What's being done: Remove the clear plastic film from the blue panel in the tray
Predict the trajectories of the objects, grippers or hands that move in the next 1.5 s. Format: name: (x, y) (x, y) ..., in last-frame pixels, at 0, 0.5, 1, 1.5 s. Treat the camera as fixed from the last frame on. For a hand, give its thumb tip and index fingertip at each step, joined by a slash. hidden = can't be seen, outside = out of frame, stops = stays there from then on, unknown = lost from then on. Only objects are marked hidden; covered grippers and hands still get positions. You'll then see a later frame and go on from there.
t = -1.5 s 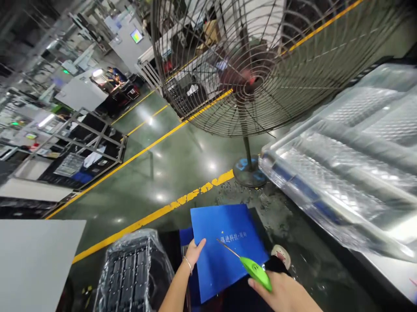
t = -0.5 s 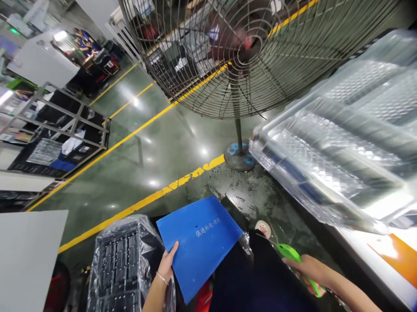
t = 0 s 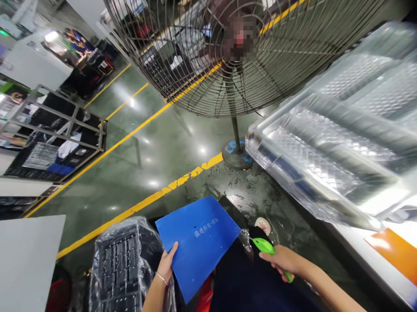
blue plastic panel with white lettering: (195, 242) (197, 242) (193, 239) (209, 224)
green-handled knife: (266, 248) (252, 223) (263, 254) hidden
left hand: (178, 243)/(177, 241) (178, 243)/(179, 240) (178, 242)/(178, 239) (200, 241)/(213, 235)
right hand: (261, 251)/(273, 265) (249, 228)/(256, 239) (260, 259)/(272, 271) unknown

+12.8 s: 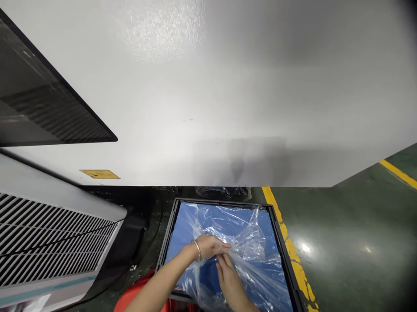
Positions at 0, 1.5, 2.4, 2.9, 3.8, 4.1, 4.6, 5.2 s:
left hand: (224, 251)/(230, 248) (225, 269)/(229, 263) (231, 253)/(228, 228) (229, 244)/(232, 235) (229, 243)/(229, 238) (225, 241)/(224, 236) (226, 251)/(226, 256) (208, 262)/(205, 250)
right hand: (214, 265)/(212, 256) (226, 221)/(232, 228) (220, 248)/(221, 250) (226, 238)/(226, 244) (226, 235)/(223, 239) (227, 237)/(226, 240) (230, 236)/(229, 239) (231, 243)/(230, 238)

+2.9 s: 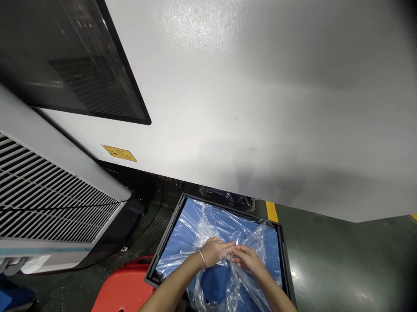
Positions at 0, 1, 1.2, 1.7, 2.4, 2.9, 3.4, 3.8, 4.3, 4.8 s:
left hand: (231, 253)/(234, 244) (231, 252)/(231, 246) (227, 249)/(227, 244) (228, 260)/(225, 264) (211, 268)/(211, 254) (236, 277)/(237, 262) (239, 262)/(237, 249) (233, 281)/(236, 266) (237, 238)/(224, 244) (230, 242)/(235, 233)
right hand: (230, 246)/(228, 252) (232, 244)/(226, 247) (231, 246)/(229, 248) (233, 245)/(231, 247) (232, 252)/(231, 246) (236, 254)/(231, 251) (236, 253)/(232, 240) (241, 239)/(239, 242) (242, 228)/(237, 228) (252, 214)/(251, 216)

